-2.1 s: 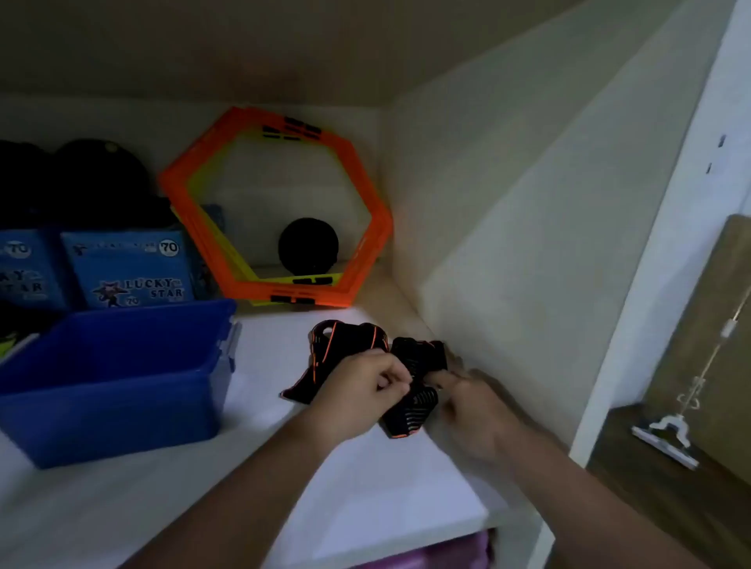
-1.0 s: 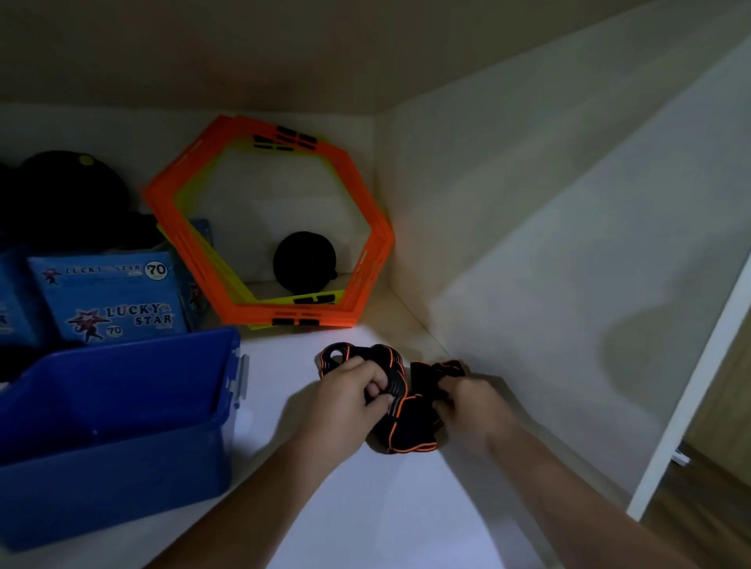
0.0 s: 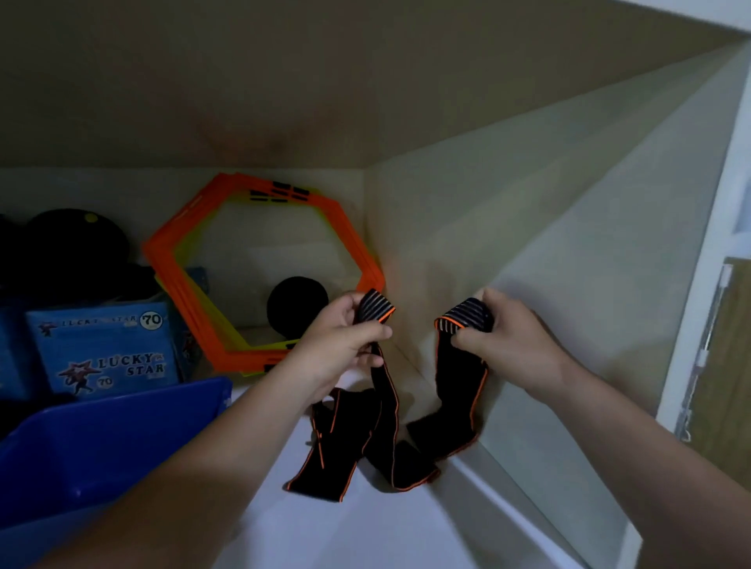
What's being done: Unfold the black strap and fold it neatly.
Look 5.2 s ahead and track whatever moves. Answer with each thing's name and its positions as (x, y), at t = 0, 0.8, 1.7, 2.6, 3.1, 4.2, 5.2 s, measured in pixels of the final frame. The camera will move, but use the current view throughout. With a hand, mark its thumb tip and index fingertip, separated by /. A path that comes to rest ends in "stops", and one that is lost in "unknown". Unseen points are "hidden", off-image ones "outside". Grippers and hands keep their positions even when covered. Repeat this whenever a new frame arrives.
black strap with orange edges: (428, 434) (439, 415) (426, 402) (427, 369) (417, 434) (434, 500) (431, 492)
left hand: (389, 332)/(385, 309) (415, 255)/(415, 258) (409, 274)/(434, 254) (435, 400)/(478, 379) (416, 512)/(425, 478) (427, 528)/(439, 496) (405, 537)/(425, 531)
right hand: (455, 339)/(463, 325) (442, 282)/(461, 296) (428, 271)/(435, 256) (456, 215)/(461, 225) (433, 280)/(442, 285) (446, 446)/(442, 443) outside/(447, 563)

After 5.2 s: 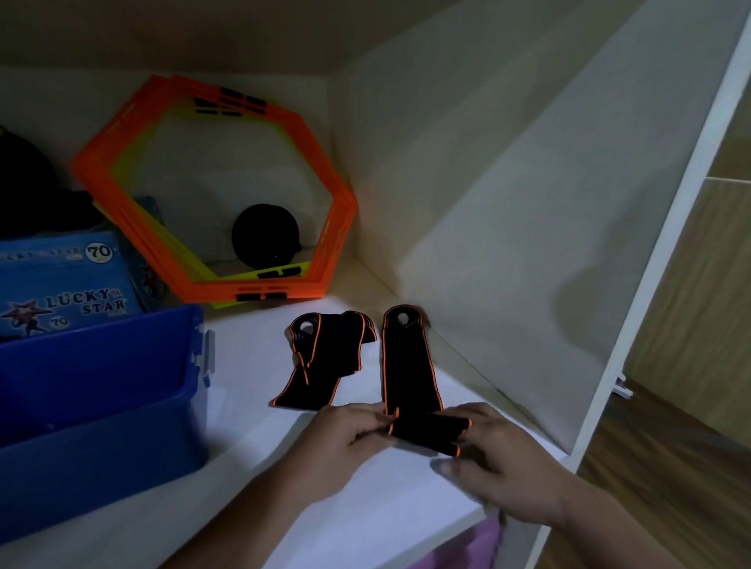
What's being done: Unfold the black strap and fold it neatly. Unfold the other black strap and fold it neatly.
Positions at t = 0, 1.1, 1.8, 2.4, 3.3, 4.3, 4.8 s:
black strap with orange edges: (414, 393) (410, 388) (421, 390) (423, 381) (427, 385) (479, 379) (476, 370)
left hand: (391, 433)/(410, 426) (407, 453)/(405, 418) (405, 426)/(414, 398) (396, 379)/(394, 393) (409, 384)/(395, 401) (478, 404)/(465, 359) (467, 394)/(460, 350)
right hand: (441, 463)/(431, 449) (442, 431)/(431, 420) (450, 413)/(449, 415) (442, 380)/(458, 397) (446, 380)/(451, 374) (501, 439)/(493, 412) (482, 410)/(475, 389)

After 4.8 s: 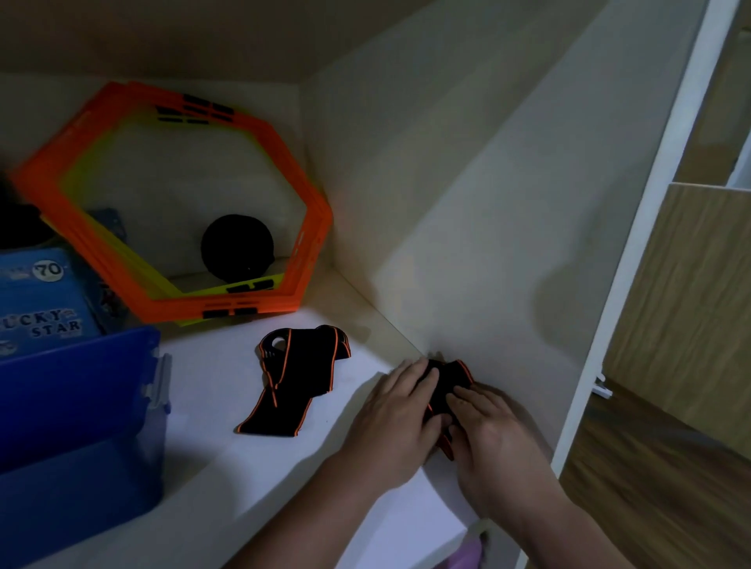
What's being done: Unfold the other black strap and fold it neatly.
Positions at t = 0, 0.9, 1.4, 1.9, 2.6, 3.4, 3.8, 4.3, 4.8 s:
black strap with orange edges: (446, 389) (447, 408) stops
black strap with orange edges: (295, 377) (306, 377) (305, 376) (301, 346) (304, 317) (310, 345) (294, 340) (304, 331) (330, 330)
left hand: (440, 413)/(434, 365) (294, 326)/(286, 332) (286, 340)/(287, 342) (269, 281)/(282, 275) (250, 157)/(255, 135) (290, 144)/(289, 159) (275, 152)/(300, 142) (255, 177)/(350, 188) (355, 348)/(401, 324)
right hand: (456, 428)/(449, 406) (343, 328)/(346, 324) (333, 332)/(333, 340) (339, 260)/(335, 268) (327, 155)/(319, 159) (323, 134)/(357, 168) (295, 149)/(310, 156) (281, 106)/(301, 131) (334, 102)/(349, 125)

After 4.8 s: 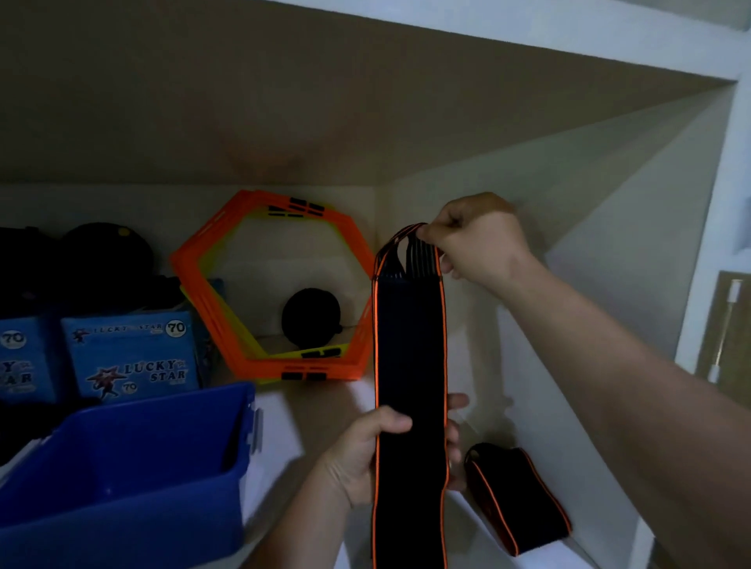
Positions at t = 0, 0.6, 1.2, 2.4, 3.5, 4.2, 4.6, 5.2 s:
black strap with orange edges: (411, 405) (396, 464) (398, 502) (391, 516) (387, 492) (394, 502) stops
left hand: (431, 423)/(467, 406) (392, 492)/(404, 470) (386, 508)/(394, 449) outside/(388, 553) outside/(387, 538) (375, 556)/(383, 524) (378, 521)/(364, 538) (360, 542)/(384, 512)
right hand: (423, 228)/(432, 244) (403, 321)/(414, 330) (391, 385)/(406, 392) outside/(404, 549) (418, 547)/(406, 525) (424, 532)/(427, 546) (422, 525)/(423, 519) outside/(405, 517)

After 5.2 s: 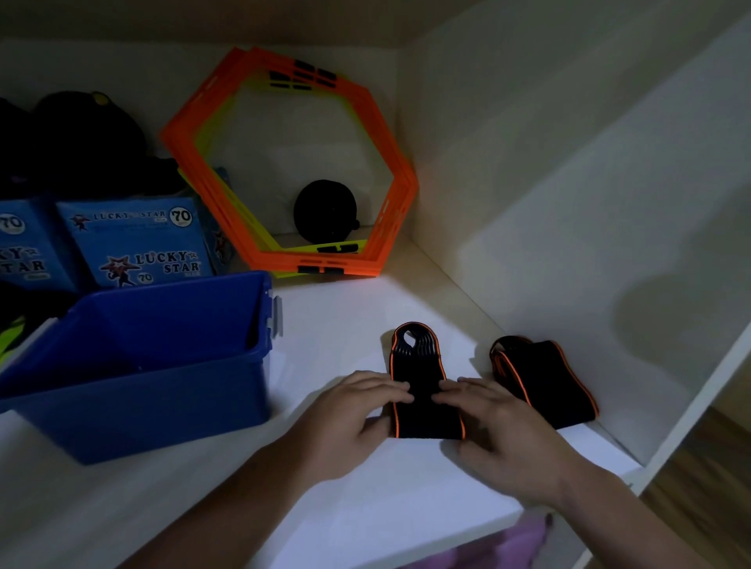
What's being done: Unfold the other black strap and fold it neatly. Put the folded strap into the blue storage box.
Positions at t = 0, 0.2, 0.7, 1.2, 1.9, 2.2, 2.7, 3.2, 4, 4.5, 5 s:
black strap with orange edges: (420, 387) (422, 392) (426, 397) (424, 400) (424, 346) (452, 312) (476, 323) (477, 322) (483, 322) stops
left hand: (386, 418)/(410, 393) (384, 447)/(413, 401) (398, 396)/(394, 409) (397, 389)/(388, 404) (398, 342)/(401, 350) (432, 315)/(426, 313) (468, 325)/(457, 328) (470, 323)/(446, 322) (446, 311)/(424, 292) (313, 368)/(302, 343) (72, 422)/outside
right hand: (449, 446)/(430, 398) (454, 437)/(437, 403) (452, 386)/(441, 388) (461, 392)/(454, 409) (461, 339)/(444, 338) (485, 301)/(479, 307) (504, 312)/(503, 308) (510, 307)/(509, 309) (450, 317)/(471, 325) (365, 367)/(361, 328) (232, 396)/(251, 324)

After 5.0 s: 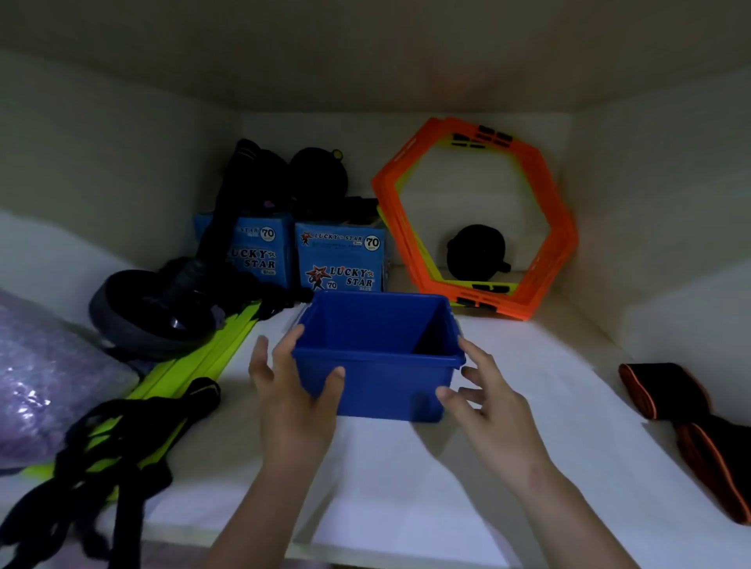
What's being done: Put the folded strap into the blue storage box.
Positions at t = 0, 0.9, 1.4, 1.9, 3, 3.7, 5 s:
black strap with orange edges: (719, 463) (719, 463) (719, 463) (719, 463) (745, 463) outside (442, 345)
blue plastic storage box: (378, 353) (457, 388) (460, 395) stops
left hand: (338, 374)/(304, 331) (405, 427)/(381, 369) (395, 424)/(355, 366) (587, 368)/(551, 329) (740, 453)/(710, 423) (750, 388)/outside (369, 375)/(351, 357)
right hand: (443, 388)/(462, 335) (542, 442)/(557, 382) (592, 449)/(618, 381) outside outside/(750, 461) outside (460, 340)/(455, 324)

